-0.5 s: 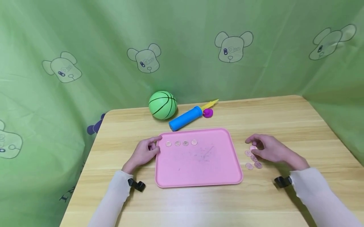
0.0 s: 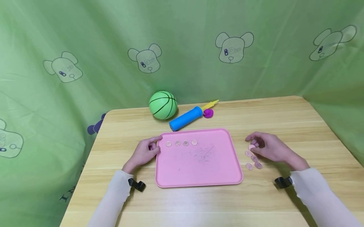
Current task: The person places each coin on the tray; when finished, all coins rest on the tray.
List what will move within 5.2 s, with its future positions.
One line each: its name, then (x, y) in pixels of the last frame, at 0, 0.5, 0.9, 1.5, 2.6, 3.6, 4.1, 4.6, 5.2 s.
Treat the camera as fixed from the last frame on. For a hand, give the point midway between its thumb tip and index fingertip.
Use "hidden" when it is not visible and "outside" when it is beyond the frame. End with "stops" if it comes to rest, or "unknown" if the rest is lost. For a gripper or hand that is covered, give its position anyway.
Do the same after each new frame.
small round coin: (251, 147) (244, 143) (234, 141) (215, 141) (204, 143) stops
right hand: (256, 145) (253, 139) (244, 137) (223, 137) (212, 139) (213, 135) (223, 134) (237, 136) (249, 145)

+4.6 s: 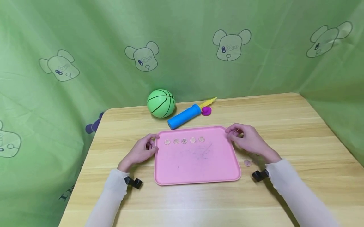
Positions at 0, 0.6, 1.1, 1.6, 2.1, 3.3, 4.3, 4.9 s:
small round coin: (246, 150) (246, 150) (246, 150) (247, 149) (247, 148) (231, 144) (185, 147) (169, 149)
right hand: (235, 134) (247, 142) (248, 149) (250, 146) (251, 146) (237, 140) (191, 144) (177, 146)

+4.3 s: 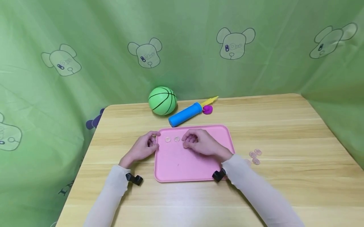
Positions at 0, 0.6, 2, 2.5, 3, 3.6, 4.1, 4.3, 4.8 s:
small round coin: (185, 145) (170, 147) stops
right hand: (192, 142) (178, 144) (188, 141) (208, 138) (230, 136) (256, 138) (263, 145) (263, 148) (264, 149)

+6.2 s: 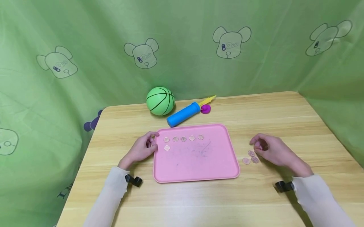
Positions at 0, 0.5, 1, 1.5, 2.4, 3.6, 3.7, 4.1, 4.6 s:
small round coin: (257, 147) (248, 146) (231, 145) (209, 146) (185, 145) (176, 148) stops
right hand: (260, 147) (253, 144) (236, 141) (215, 142) (192, 143) (188, 139) (189, 138) (202, 133) (219, 135)

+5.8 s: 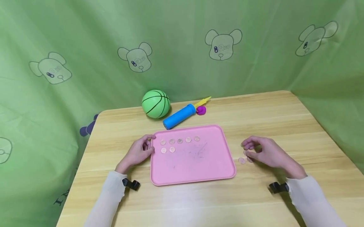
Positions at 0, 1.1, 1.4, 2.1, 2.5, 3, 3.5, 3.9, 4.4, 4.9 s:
small round coin: (247, 152) (248, 151) (246, 150) (229, 145) (216, 146) (198, 146) (185, 146) (181, 147) stops
right hand: (251, 149) (252, 148) (251, 147) (237, 141) (225, 142) (208, 140) (193, 142) (188, 143) (191, 143) (194, 141)

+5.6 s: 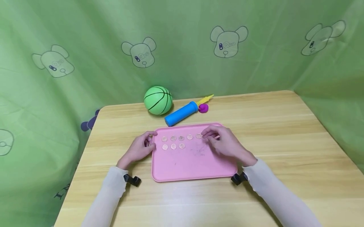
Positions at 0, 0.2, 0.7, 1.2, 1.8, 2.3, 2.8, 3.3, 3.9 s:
small round coin: (252, 158) (252, 158) (252, 158) (252, 158) (252, 158) (252, 157) (252, 157) (241, 151) (218, 147)
right hand: (214, 136) (221, 137) (236, 139) (249, 146) (254, 153) (255, 154) (255, 155) (247, 148) (225, 145)

